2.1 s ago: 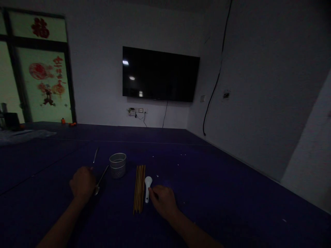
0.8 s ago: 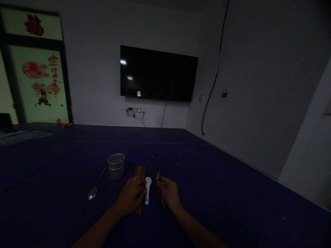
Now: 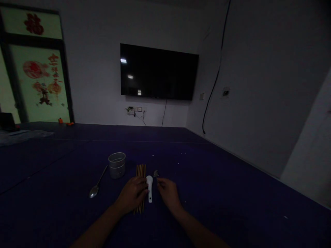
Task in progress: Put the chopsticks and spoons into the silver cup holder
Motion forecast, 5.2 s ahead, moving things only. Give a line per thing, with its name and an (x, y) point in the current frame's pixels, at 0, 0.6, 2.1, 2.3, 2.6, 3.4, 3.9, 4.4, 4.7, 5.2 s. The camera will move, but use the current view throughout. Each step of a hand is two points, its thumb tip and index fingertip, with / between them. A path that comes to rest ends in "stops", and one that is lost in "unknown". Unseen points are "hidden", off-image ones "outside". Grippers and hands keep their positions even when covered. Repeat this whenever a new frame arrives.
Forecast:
long metal spoon: (99, 182) (99, 182) (99, 182) (104, 172) (105, 173) (129, 182) (148, 190) (165, 172) (164, 176) (163, 181)
left hand: (146, 191)/(151, 187) (147, 190)/(150, 191) (127, 175)/(124, 179) (109, 179)/(105, 180) (104, 178)/(104, 180) (120, 173)/(126, 169) (141, 187)/(146, 186) (147, 194)/(149, 192) (147, 196)/(149, 196) (147, 197)/(148, 198)
right hand: (158, 184)/(154, 180) (158, 186)/(153, 183) (156, 184)/(152, 185) (156, 184)/(153, 186) (156, 184)/(153, 186) (161, 176)/(153, 183) (146, 193)/(143, 194) (168, 175)/(163, 175) (167, 180)/(162, 179) (168, 183)/(163, 184)

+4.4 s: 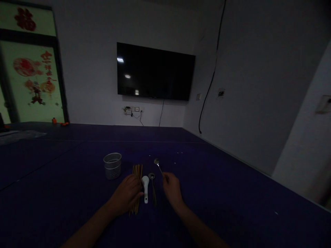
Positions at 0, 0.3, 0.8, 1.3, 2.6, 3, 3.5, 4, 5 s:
long metal spoon: (161, 172) (160, 176) (159, 181) (158, 182) (156, 183) stops
left hand: (143, 194)/(145, 192) (143, 197)/(145, 196) (143, 198)/(144, 198) (144, 198)/(144, 197) (143, 191)/(142, 184) stops
right hand: (164, 175)/(159, 175) (164, 180)/(158, 179) (164, 183)/(159, 184) (162, 183)/(160, 186) (157, 186)/(154, 186) stops

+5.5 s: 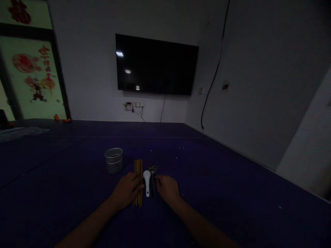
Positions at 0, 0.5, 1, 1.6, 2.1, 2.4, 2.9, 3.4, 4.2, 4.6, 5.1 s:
silver cup holder: (114, 160) (114, 160) (114, 160) (116, 158) (149, 176) (167, 160) (170, 163) stops
left hand: (143, 187)/(145, 180) (143, 186)/(145, 180) (136, 175)/(137, 167) (118, 165)/(120, 162) (139, 188)/(146, 183) (141, 183)/(146, 177) (135, 176)/(134, 182) (135, 180)/(133, 185) (135, 182)/(132, 186) (134, 181)/(129, 185) (135, 183)/(130, 189)
right hand: (158, 180)/(154, 179) (158, 180)/(154, 181) (158, 179)/(154, 179) (157, 176)/(154, 177) (153, 181)/(157, 161) (162, 168)/(173, 157) (164, 169)/(174, 160) (164, 168)/(175, 157) (147, 189)/(144, 188) stops

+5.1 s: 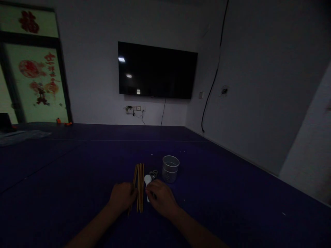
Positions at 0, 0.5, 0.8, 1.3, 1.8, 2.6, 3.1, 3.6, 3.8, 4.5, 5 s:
pair of wooden chopsticks: (133, 187) (129, 183) (128, 183) (129, 174) (154, 181) (160, 182) (174, 194) (192, 164) (189, 158) (185, 157) (182, 157)
left hand: (136, 188)/(131, 194) (128, 188)/(127, 192) (127, 188)/(126, 193) (129, 181)/(127, 185) (144, 192)/(144, 195) (147, 198)/(151, 194) (140, 194)/(144, 190) (142, 187)/(142, 192) (142, 186)/(142, 192) stops
right hand: (148, 191)/(145, 194) (148, 190)/(145, 194) (148, 190)/(144, 194) (148, 189)/(143, 187) (151, 189)/(144, 177) (150, 186)/(151, 182) (167, 178)/(164, 175) (182, 157)/(180, 164) (177, 155)/(180, 160) (182, 157)/(180, 154) (177, 160)/(176, 162)

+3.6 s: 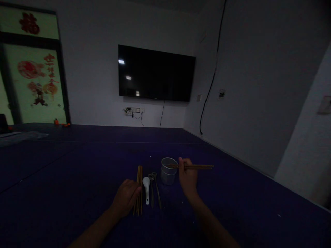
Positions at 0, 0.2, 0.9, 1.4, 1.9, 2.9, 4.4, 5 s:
pair of wooden chopsticks: (190, 167) (187, 160) (184, 159) stops
pair of wooden chopsticks: (138, 187) (138, 187) (138, 187) (138, 187) (138, 187) (137, 190) (127, 188) (127, 187)
left hand: (140, 189)/(140, 194) (141, 189)/(140, 195) (141, 188)/(140, 196) (141, 189)/(139, 197) (142, 188)/(140, 196) (138, 191)/(134, 198) (127, 191)/(126, 194) (128, 188)/(124, 194)
right hand: (180, 159)/(179, 166) (176, 158)/(179, 162) (181, 159)/(178, 156) (175, 162)/(174, 164) (183, 161)/(190, 158) (142, 197)/(144, 202) stops

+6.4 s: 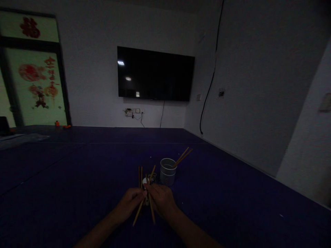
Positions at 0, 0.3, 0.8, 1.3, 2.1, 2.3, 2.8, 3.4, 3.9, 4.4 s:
pair of wooden chopsticks: (147, 194) (149, 188) (156, 186) (156, 185) (157, 185) (157, 185) (168, 173) (188, 166) (179, 158) (179, 157)
left hand: (147, 190)/(145, 204) (142, 187)/(138, 201) (140, 187)/(136, 199) (141, 189)/(136, 201) (143, 193)/(142, 198) stops
right hand: (146, 195)/(143, 187) (151, 189)/(145, 183) (157, 184)/(151, 179) (157, 183)/(151, 178) (157, 181)/(152, 177) (157, 180)/(152, 178) (165, 174)/(161, 172) (182, 165)/(178, 163) (174, 164)/(173, 167) (176, 165)/(181, 159)

